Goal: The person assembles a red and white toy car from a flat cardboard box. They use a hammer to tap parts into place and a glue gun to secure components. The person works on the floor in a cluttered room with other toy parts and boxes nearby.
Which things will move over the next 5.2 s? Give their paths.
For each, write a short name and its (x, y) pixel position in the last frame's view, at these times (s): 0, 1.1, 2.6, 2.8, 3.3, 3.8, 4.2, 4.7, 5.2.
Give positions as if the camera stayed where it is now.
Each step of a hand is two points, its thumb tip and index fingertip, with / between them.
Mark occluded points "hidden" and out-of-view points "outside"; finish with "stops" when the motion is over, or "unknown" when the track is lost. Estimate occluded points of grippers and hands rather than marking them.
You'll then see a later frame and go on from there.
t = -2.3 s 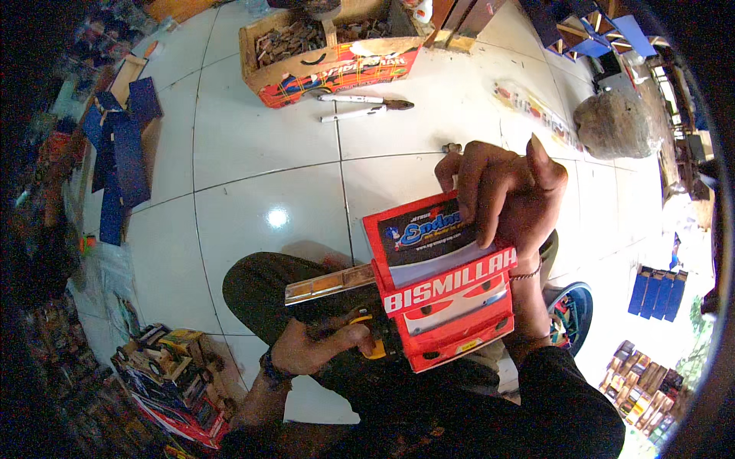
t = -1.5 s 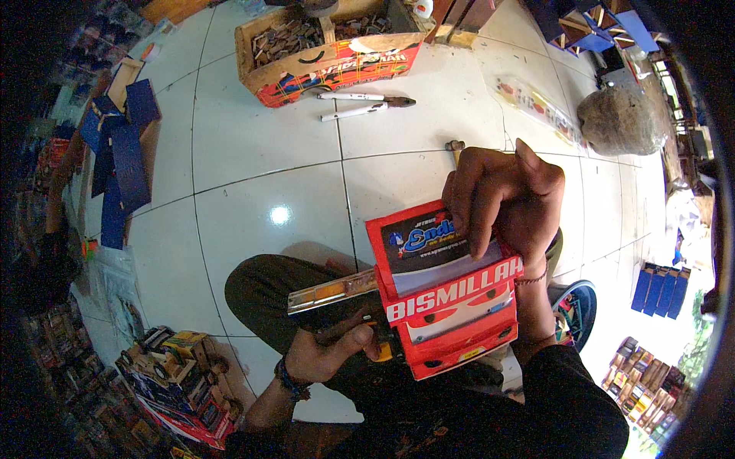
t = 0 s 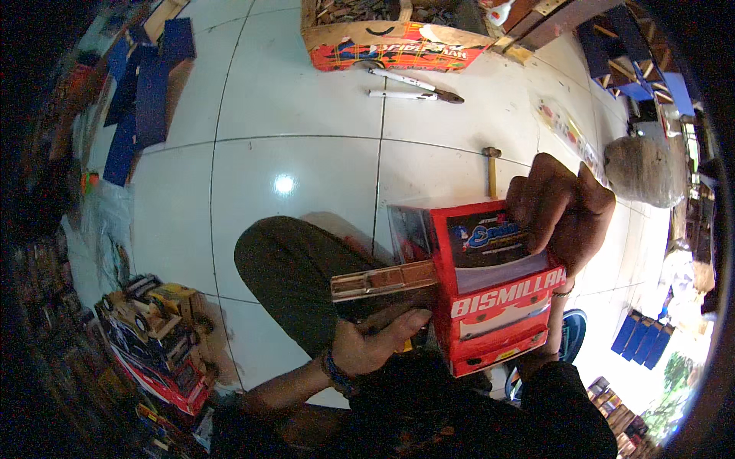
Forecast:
red and white toy bus: (482, 285) (470, 266) (474, 222) (463, 203) (452, 185) (496, 328) (453, 363) (365, 250) (416, 181)
metal staple gun: (385, 298) (426, 292) (218, 302) (250, 308) (275, 334) stops
left hand: (420, 320)/(416, 291) (428, 326)/(441, 290) (221, 304)/(204, 290) (260, 306)/(242, 307) (276, 316)/(253, 316) (488, 338)/(363, 248) (474, 377)/(410, 358) (328, 343)/(260, 269) (310, 131)/(327, 142)
right hand: (599, 167)/(544, 240) (608, 172)/(576, 205) (538, 47)/(487, 91) (523, 28)/(472, 63) (511, 24)/(461, 39) (546, 106)/(446, 131) (555, 176)/(480, 200) (439, 201)/(429, 211) (487, 186)/(493, 202)

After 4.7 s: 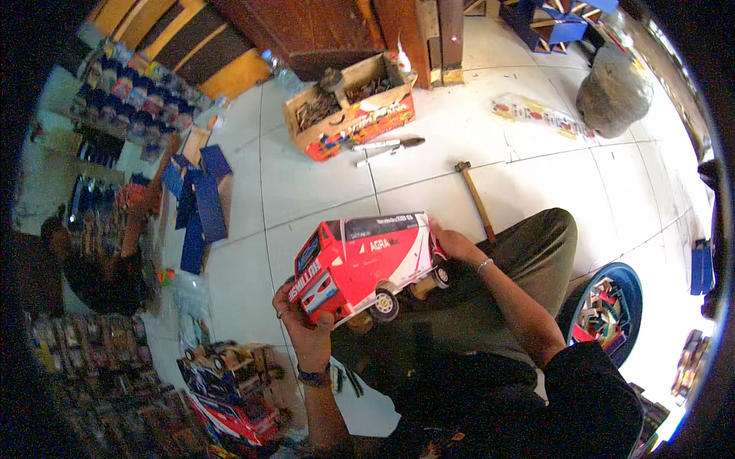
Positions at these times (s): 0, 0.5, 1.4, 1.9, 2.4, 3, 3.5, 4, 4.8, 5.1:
red and white toy bus: (367, 266) (404, 213) (416, 215) (416, 215) (416, 215) (416, 215) (416, 215) (416, 215) (402, 217) (408, 215)
wooden-handled hammer: (475, 199) (475, 199) (467, 195) (482, 166) (409, 189) (377, 228) (382, 222) (380, 223) (431, 159) (477, 166)
small wooden piece: hidden hidden hidden (361, 94) (388, 213) (362, 251) (370, 258) (374, 255) (350, 232) (343, 225)
left hand: (330, 312)/(292, 282) (322, 204)/(341, 210) (349, 92)/(347, 95) (354, 89)/(349, 87) (387, 216)/(382, 218) (360, 241)/(363, 242) (362, 255)/(367, 247) (365, 250)/(374, 249) (346, 234)/(343, 237) (341, 228)/(341, 229)
right hand: (434, 223)/(439, 238) (466, 195)/(483, 205) (477, 216)/(483, 210) (488, 187)/(491, 185) (406, 224)/(417, 215) (370, 253)/(372, 252) (380, 249)/(381, 242) (376, 244)/(382, 241) (444, 176)/(448, 166) (475, 180)/(478, 170)

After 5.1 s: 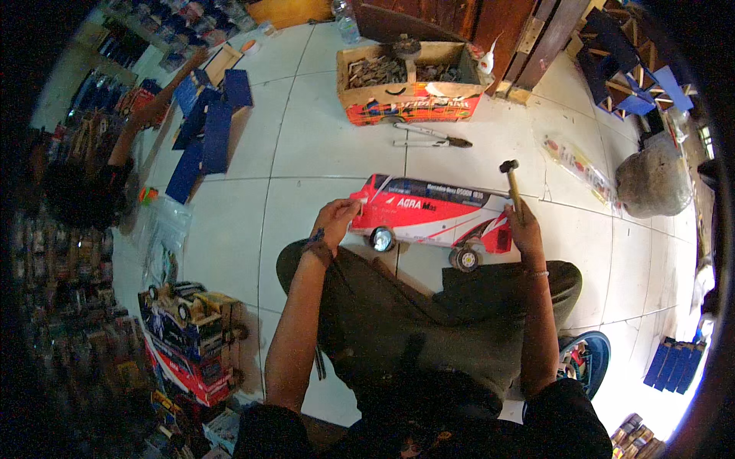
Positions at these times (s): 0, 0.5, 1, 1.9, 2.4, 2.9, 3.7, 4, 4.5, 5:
wooden-handled hammer: (514, 193) (524, 196) (505, 191) (415, 206) (413, 194) (391, 186) (388, 194) (392, 201) (401, 181) (462, 194)
left hand: (358, 204)/(356, 204) (356, 199)/(350, 199) (359, 198)/(354, 200) (362, 198)/(355, 196) (362, 196)/(356, 196) (364, 195)/(356, 196) (363, 195)/(357, 196) (363, 195)/(356, 195) (359, 193)/(357, 193) (306, 342)/(290, 338)
right hand: (508, 205)/(512, 196) (517, 208)/(521, 197) (492, 215)/(495, 203) (426, 235)/(425, 208) (424, 233)/(423, 201) (415, 231)/(401, 196) (410, 228)/(395, 196) (413, 234)/(398, 200) (422, 223)/(413, 192) (473, 223)/(474, 200)

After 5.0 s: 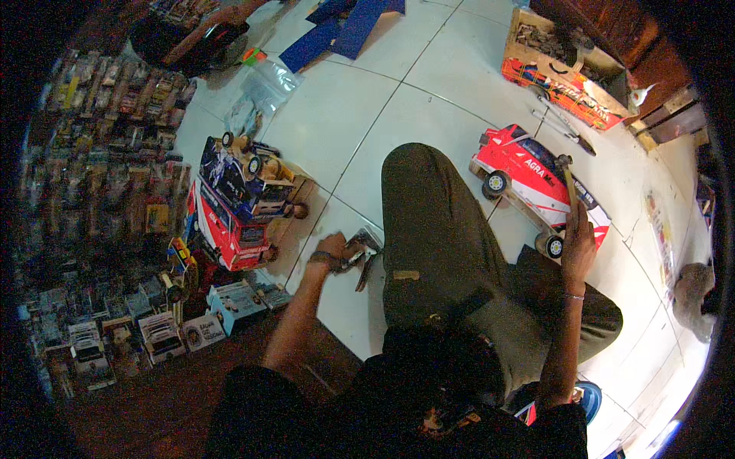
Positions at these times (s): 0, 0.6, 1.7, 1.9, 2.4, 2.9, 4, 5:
red and white toy bus: (540, 186) (540, 186) (540, 186) (540, 186) (540, 186) (540, 186) (540, 186) (561, 202)
metal staple gun: (356, 249) (338, 217) (481, 119) (478, 118) (475, 118) (467, 118) (364, 158) (364, 158)
wooden-handled hammer: (571, 190) (560, 198) (558, 216) (558, 216) (558, 216) (558, 216) (599, 263) (608, 274)
left hand: (360, 249)/(345, 239) (336, 212)/(320, 204) (467, 133)/(439, 121) (463, 132)/(435, 117) (464, 134)/(435, 119) (459, 133)/(433, 113) (433, 101)/(416, 121) (493, 182)/(501, 156)
right hand: (570, 220)/(581, 201) (552, 218)/(565, 202) (467, 168)/(478, 143) (468, 167)/(478, 142) (471, 171)/(477, 145) (472, 172)/(476, 146) (604, 234)/(597, 244) (624, 254)/(614, 248)

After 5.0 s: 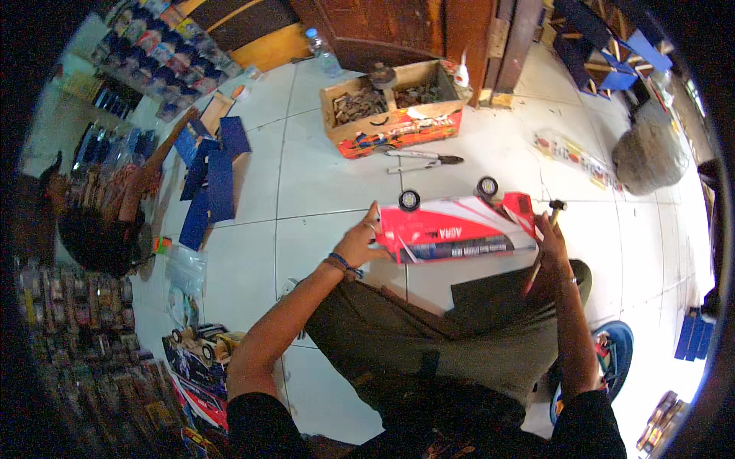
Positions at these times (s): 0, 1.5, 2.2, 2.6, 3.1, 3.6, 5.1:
wooden-handled hammer: (546, 239) (560, 259) (520, 255) (497, 264) (468, 276) (440, 258) (415, 253)
small wooden piece: hidden (343, 173) (383, 228) stops
left hand: (390, 258)/(382, 232) (333, 166)/(340, 154) (381, 233)/(383, 227) (382, 230)/(384, 224) stops
right hand: (546, 214)/(536, 214) (564, 238)/(552, 236) (508, 273)/(504, 266) (491, 290)/(494, 276) (476, 300)/(474, 277) (455, 288)/(452, 257) (435, 282)/(423, 253)

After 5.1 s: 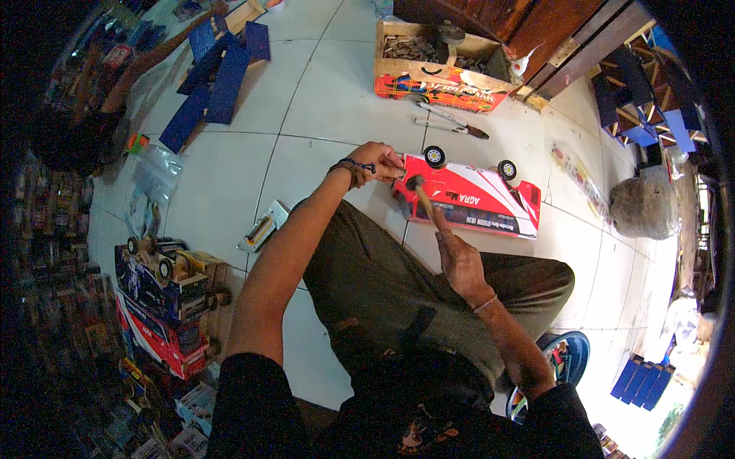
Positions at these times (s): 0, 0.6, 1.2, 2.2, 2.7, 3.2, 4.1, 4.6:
metal staple gun: (263, 227) (263, 227) (258, 233) (369, 171) (370, 168) (374, 169) (363, 166) (368, 163)
wooden-handled hammer: (427, 207) (454, 186) (514, 176) (452, 178) stops
left hand: (400, 173)/(399, 169) (364, 154)/(360, 149) (264, 254)/(253, 228) (358, 187)/(344, 164) (362, 186)/(342, 161) (366, 185)/(345, 160) (348, 177)/(342, 152) (351, 171)/(351, 145)
right hand: (441, 241)/(441, 208) (463, 219)/(480, 189) (512, 202)/(520, 191) (465, 204)/(466, 188) stops

